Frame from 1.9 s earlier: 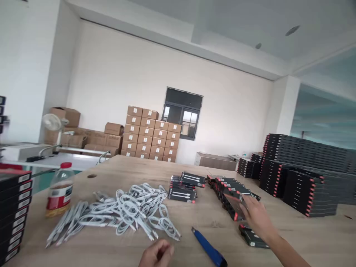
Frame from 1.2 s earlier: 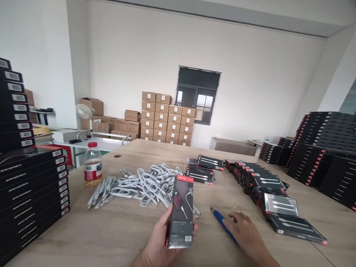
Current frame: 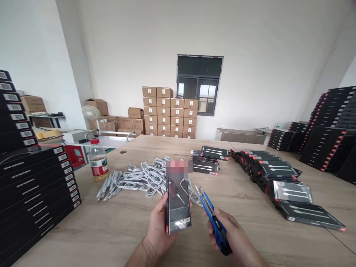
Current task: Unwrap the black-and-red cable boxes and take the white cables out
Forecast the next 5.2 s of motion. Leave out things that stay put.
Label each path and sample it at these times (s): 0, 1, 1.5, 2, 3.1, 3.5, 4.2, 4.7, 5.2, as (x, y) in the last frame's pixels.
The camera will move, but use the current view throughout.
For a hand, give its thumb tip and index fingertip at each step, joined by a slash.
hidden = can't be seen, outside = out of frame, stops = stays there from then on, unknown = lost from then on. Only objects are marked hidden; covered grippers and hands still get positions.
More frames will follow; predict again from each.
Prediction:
black-and-red cable box: (179, 197) (180, 199) (181, 199) (190, 215) (177, 195) (176, 198) (184, 205) (178, 205) (190, 219)
blue utility knife: (214, 221) (202, 220) (203, 220) (210, 211) (212, 211) (212, 210) (213, 207) (239, 204) (257, 214)
left hand: (171, 192)/(184, 194) (173, 193)/(183, 194) (174, 193)/(185, 194) (185, 198)/(200, 215) (171, 190)/(181, 188) (171, 190)/(180, 189) (187, 205)/(191, 204) (177, 200)/(187, 196) (190, 212)/(199, 216)
right hand: (215, 206)/(204, 217) (206, 227)/(200, 215) (205, 226)/(200, 214) (213, 216)/(209, 205) (214, 216)/(211, 204) (215, 215)/(212, 204) (217, 211)/(213, 202) (245, 209)/(242, 206) (213, 209)/(208, 212)

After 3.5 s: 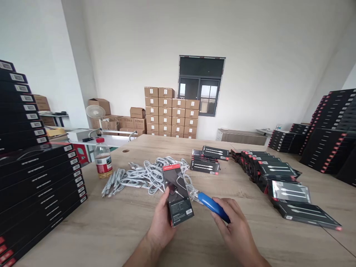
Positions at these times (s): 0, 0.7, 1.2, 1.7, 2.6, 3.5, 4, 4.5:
black-and-red cable box: (178, 194) (185, 201) (179, 201) (191, 214) hidden (192, 196) (173, 191) (170, 188)
blue utility knife: (212, 206) (213, 203) (238, 202) (254, 210) (254, 210) (254, 210) (240, 207) (230, 204)
left hand: (173, 187)/(182, 186) (188, 201)/(192, 201) (179, 196)/(188, 192) (191, 207)/(199, 211) unknown
right hand: (215, 211)/(212, 201) (216, 208)/(213, 199) (243, 207)/(241, 204) (212, 205)/(208, 208) unknown

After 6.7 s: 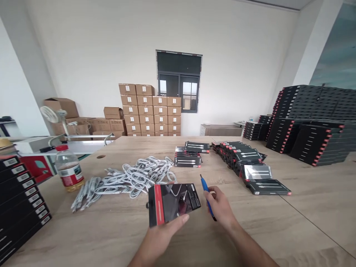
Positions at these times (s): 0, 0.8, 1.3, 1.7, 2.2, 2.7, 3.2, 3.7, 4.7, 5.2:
black-and-red cable box: (174, 202) (187, 221) (176, 212) (182, 218) (190, 232) (186, 227) (181, 214) (178, 213) (151, 189) hidden
blue utility knife: (207, 196) (206, 189) (223, 195) (228, 200) stops
clear plastic wrap: hidden hidden hidden hidden (218, 189) (216, 189) (198, 218) (197, 230) outside hidden
left hand: (183, 215)/(179, 200) (191, 233)/(192, 219) (168, 200)/(180, 202) (175, 199)/(190, 217) (187, 220)/(193, 234) (181, 238)/(196, 231) (182, 208)/(185, 216) (180, 204)/(180, 203) (153, 192)/(156, 185) unknown
right hand: (204, 188)/(205, 190) (204, 188)/(205, 188) (222, 195)/(222, 194) (188, 209)/(198, 219) (216, 185)/(222, 199) (214, 189)/(222, 199) (194, 205)/(195, 212) (198, 227)/(192, 227) outside unknown

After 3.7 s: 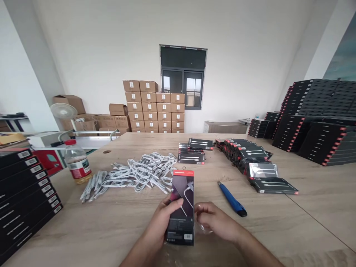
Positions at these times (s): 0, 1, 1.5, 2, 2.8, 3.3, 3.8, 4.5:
black-and-red cable box: (181, 208) (155, 183) hidden hidden (166, 193) (146, 197) (150, 206) (154, 207)
clear plastic wrap: (200, 225) outside hidden hidden hidden hidden hidden hidden
left hand: (183, 198)/(183, 198) (157, 186)/(160, 179) unknown
right hand: (201, 222)/(196, 221) outside unknown

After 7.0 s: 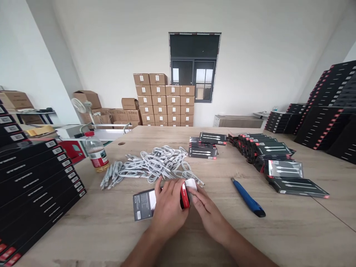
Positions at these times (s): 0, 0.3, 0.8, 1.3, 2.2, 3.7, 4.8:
black-and-red cable box: (162, 200) (167, 201) (154, 207) (152, 217) (167, 202) (195, 215) (195, 216)
coiled white cable: hidden hidden (190, 196) (198, 181) (203, 177) stops
left hand: (182, 200)/(188, 182) (184, 200)/(191, 182) (178, 206)/(183, 183) (178, 215)/(184, 191) (185, 202)/(187, 175) (180, 211)/(189, 203) (178, 212)/(194, 208)
right hand: (192, 197)/(184, 190) (192, 194)/(194, 197) (209, 185)/(207, 179) (211, 180)/(211, 182) (195, 196)/(185, 188) (212, 208)/(213, 198) (211, 213)/(203, 208)

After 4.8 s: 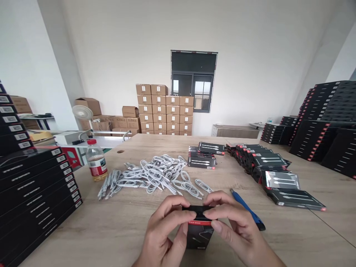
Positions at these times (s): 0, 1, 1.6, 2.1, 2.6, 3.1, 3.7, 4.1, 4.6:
black-and-red cable box: (199, 225) (53, 144) outside outside outside stops
blue utility knife: (248, 210) (248, 210) (248, 210) (248, 210) (261, 209) (254, 202) (245, 209) (237, 194) (199, 212)
black-and-red cable box: (201, 161) (201, 161) (201, 161) (201, 161) (201, 161) (204, 159) (171, 176) (157, 192) (170, 194)
left hand: (182, 222)/(198, 217) (9, 174)/(30, 143) outside outside (173, 164)/(177, 154) (205, 163)/(203, 157) (169, 169)/(181, 171) (150, 182)/(171, 183) (163, 182)/(177, 186)

